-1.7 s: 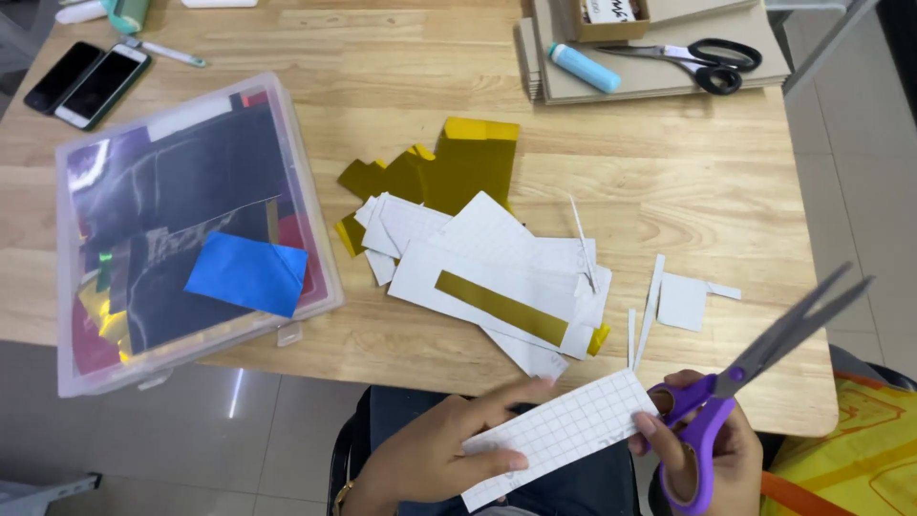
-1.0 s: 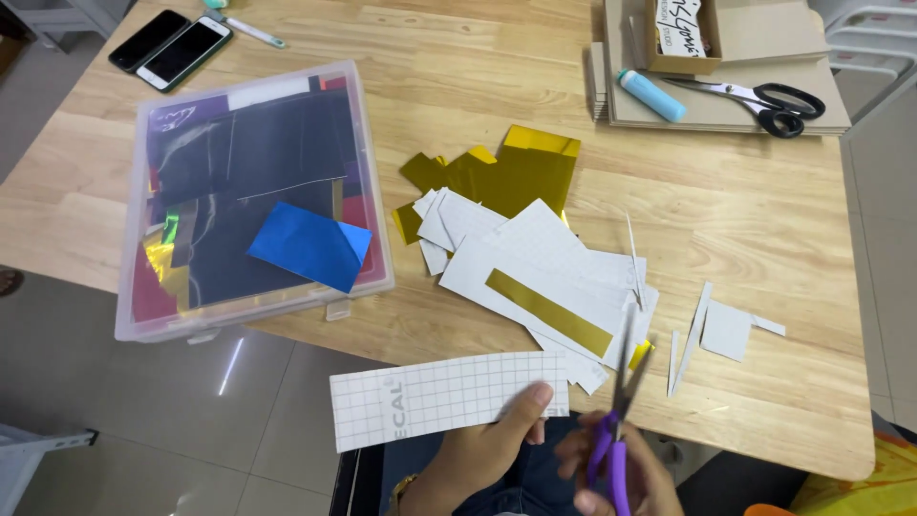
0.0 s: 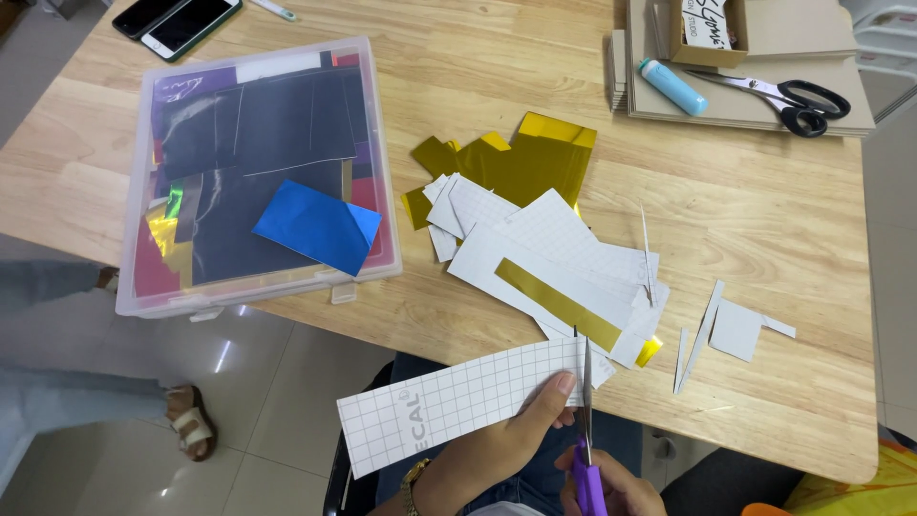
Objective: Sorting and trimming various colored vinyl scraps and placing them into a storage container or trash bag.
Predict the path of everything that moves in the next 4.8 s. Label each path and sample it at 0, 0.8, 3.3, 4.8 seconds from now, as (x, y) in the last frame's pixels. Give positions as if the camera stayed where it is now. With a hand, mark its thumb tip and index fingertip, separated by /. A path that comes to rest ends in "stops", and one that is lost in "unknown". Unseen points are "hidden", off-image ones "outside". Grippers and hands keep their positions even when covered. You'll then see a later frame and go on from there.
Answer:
purple-handled scissors: (586, 434) (642, 424) (694, 408) (865, 451)
gold vinyl rectangle with grid backing: (464, 403) (527, 392) (274, 226) (274, 226)
narrow gold vinyl strip: (557, 304) (557, 304) (563, 315) (772, 310)
left hand: (570, 384)/(575, 395) (648, 390)/(638, 418) (514, 316)/(531, 278) (768, 458)/(752, 357)
right hand: (570, 482)/(551, 468) (602, 492)/(610, 429) (635, 454)/(655, 420) (779, 468)/(810, 442)

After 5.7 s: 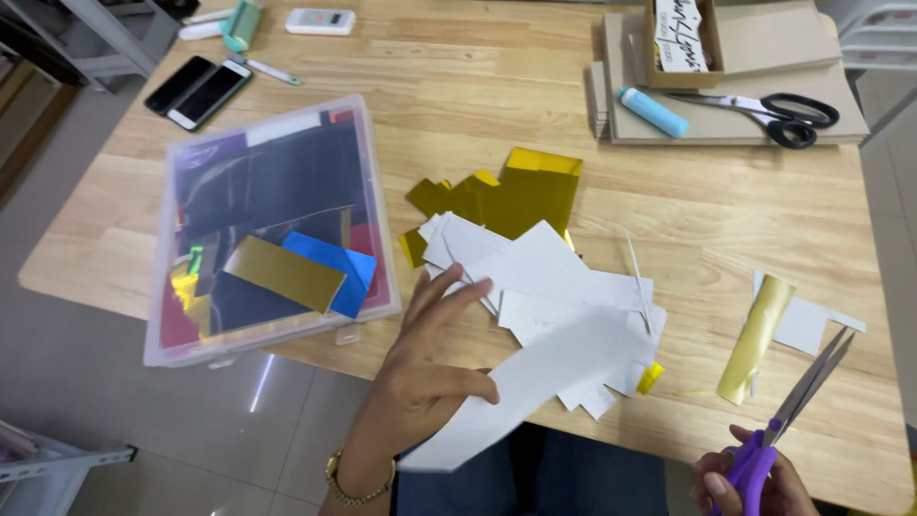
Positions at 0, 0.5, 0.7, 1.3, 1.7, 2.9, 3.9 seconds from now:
purple-handled scissors: (775, 427) (722, 413) (790, 384) (756, 399) (648, 425) (592, 483) (586, 482)
large white vinyl rectangle: (527, 387) (508, 420) (475, 494) (563, 483) (484, 360) (459, 333) (457, 335)
left hand: (487, 361)/(500, 400) (489, 388)/(490, 413) (448, 487)/(472, 457) (537, 471)/(560, 391) (484, 410)/(473, 330) (459, 392)/(447, 315) (456, 393)/(447, 319)
right hand: (710, 476)/(730, 435) (652, 472)/(677, 419) (703, 447)/(740, 384) (658, 409)/(698, 383) (605, 495)/(611, 428) (588, 486)/(562, 499) (584, 487)/(558, 497)

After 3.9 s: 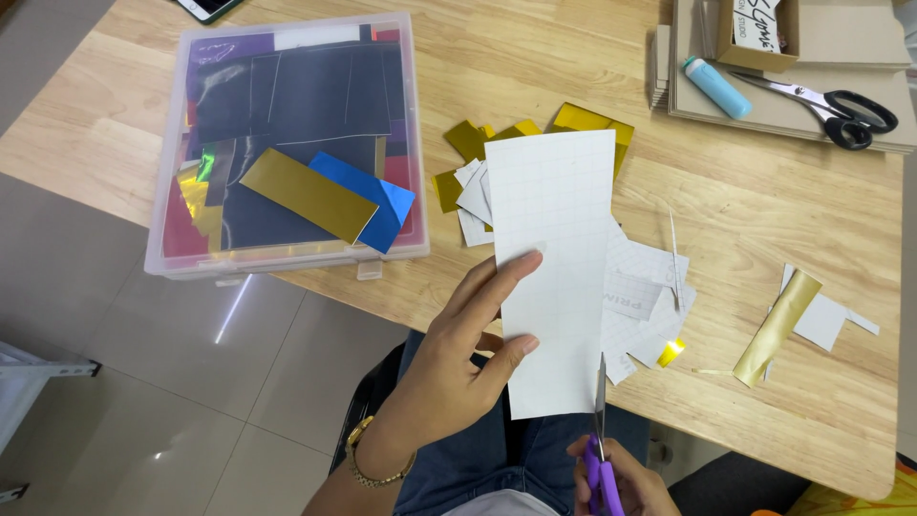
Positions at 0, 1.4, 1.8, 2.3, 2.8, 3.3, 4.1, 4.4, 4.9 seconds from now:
purple-handled scissors: (599, 444) (602, 430) (616, 431) (611, 430) (631, 430) (630, 432) (688, 424) (697, 421) (731, 409)
large white vinyl rectangle: (553, 275) (555, 281) (590, 312) (593, 313) (625, 339) (634, 346) (697, 384) (713, 388) (728, 402)
left hand: (532, 338)/(535, 259) (540, 337)/(532, 254) (569, 357)/(573, 278) (575, 355)/(572, 276) (604, 374)/(616, 297) (612, 380)/(619, 304) (671, 415)/(697, 348) (687, 419)/(712, 353) (700, 431)/(726, 370)
right hand: (597, 448)/(568, 455) (567, 504)/(576, 455) (579, 487)/(588, 441) (579, 474)/(586, 437) (591, 473)/(600, 434) (599, 468)/(600, 429) (648, 456)/(654, 413) (656, 451)/(667, 412) (685, 435)/(691, 406)

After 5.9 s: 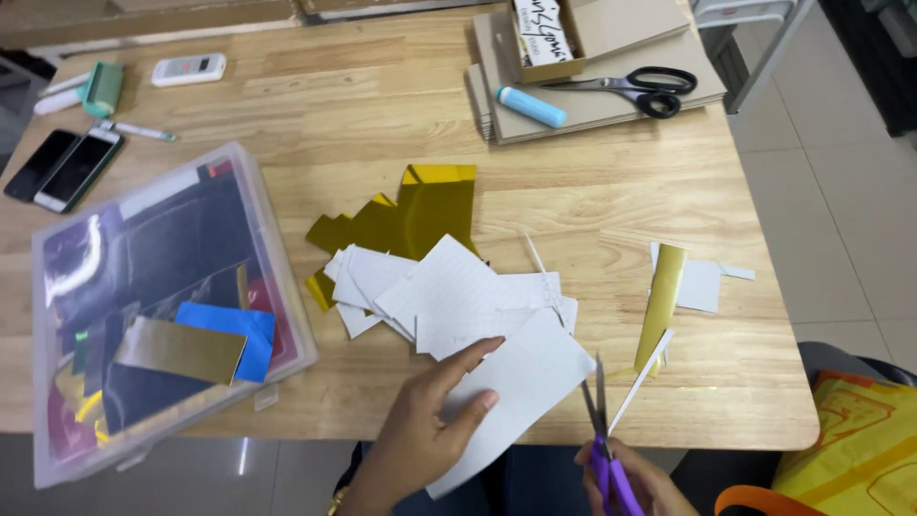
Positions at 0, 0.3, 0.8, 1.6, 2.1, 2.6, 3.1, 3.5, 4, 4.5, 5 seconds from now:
purple-handled scissors: (602, 441) (586, 452) (568, 457) (597, 449) (656, 432) (665, 377) (688, 292) (702, 276) (556, 356) (539, 373) (492, 463)
large white vinyl rectangle: (513, 397) (468, 436) (440, 449) (485, 443) (526, 392) (106, 385) (138, 338) stops
small white Primecal vinyl piece: (473, 331) (473, 331) (473, 331) (473, 331) (473, 331) (473, 331) (473, 331) (469, 330) (377, 402) (395, 415) (397, 419)
small white square scrap: (699, 285) (699, 285) (699, 285) (699, 285) (699, 285) (699, 285) (689, 274) (679, 263) (685, 274) stops
left hand: (492, 397)/(498, 342) (459, 412)/(484, 371) (434, 422)/(462, 374) (487, 416)/(512, 384) (536, 364)/(559, 334) (61, 370)/(21, 345) (343, 351)/(334, 327) (451, 357)/(444, 307) (351, 383)/(369, 387) (290, 444)/(259, 370) (439, 427)/(452, 392)
right hand: (607, 443)/(578, 464) (592, 460)/(564, 484) outside/(555, 496) outside/(574, 478) (618, 467)/(627, 444) (623, 384)/(649, 357) (659, 281)/(682, 263) (650, 301)/(663, 275) (519, 402)/(531, 363) (478, 436)/(498, 388) (471, 460)/(469, 436)

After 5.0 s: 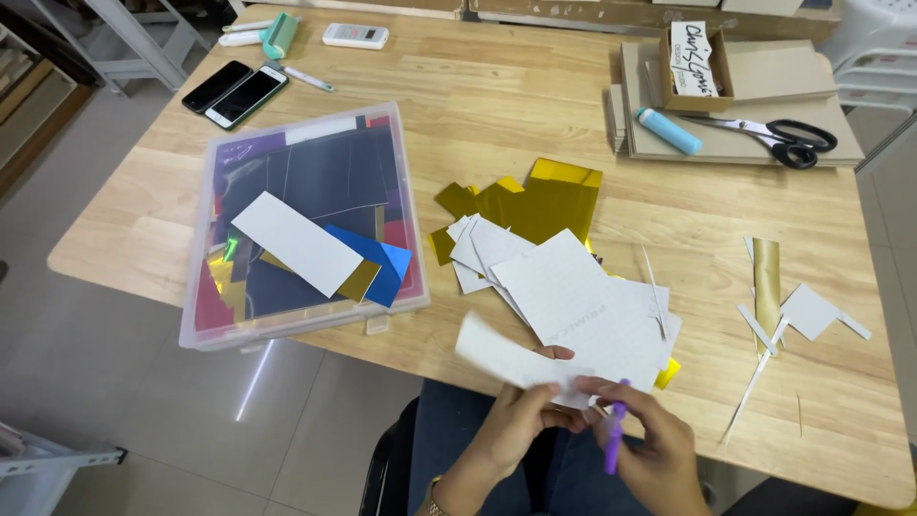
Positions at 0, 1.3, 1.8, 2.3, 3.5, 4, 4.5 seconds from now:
purple-handled scissors: (616, 423) (605, 454) (626, 447) (646, 440) (774, 392) (679, 415) (590, 454)
small white Primecal vinyl piece: (526, 365) (509, 411) (514, 406) (569, 391) (649, 461) (568, 351) (519, 332)
left hand: (556, 385)/(570, 359) (573, 398)/(567, 363) (578, 393)/(568, 350) (644, 392)/(629, 354) (631, 473)/(650, 432) (568, 390)/(558, 340) (542, 392)/(526, 331)
right hand: (593, 417)/(597, 394) (592, 482)/(569, 477) unknown

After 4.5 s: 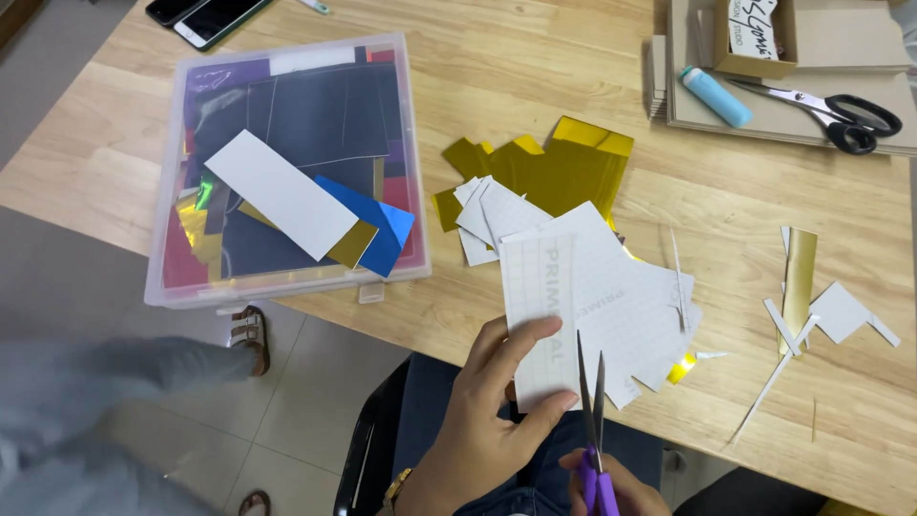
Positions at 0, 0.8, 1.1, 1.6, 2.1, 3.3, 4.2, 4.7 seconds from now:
purple-handled scissors: (595, 444) (597, 450) (598, 445) (603, 446) (614, 453) (638, 444) (644, 443) (687, 448)
small white Primecal vinyl piece: (543, 322) (563, 327) (567, 328) (575, 324) (596, 355) (630, 391) (648, 408) (711, 427)
left hand: (567, 396)/(555, 325) (586, 398)/(572, 329) (591, 401)/(577, 329) (603, 403)/(583, 326) (594, 399)/(595, 343) (626, 432)/(631, 371) (655, 440)/(642, 360) (713, 423)/(720, 360)
right hand: (577, 490)/(557, 467) (578, 503)/(557, 464) (593, 498)/(566, 465) outside/(573, 470) outside/(580, 465) (587, 502)/(598, 452) (605, 481)/(609, 445) (651, 477)/(658, 434)

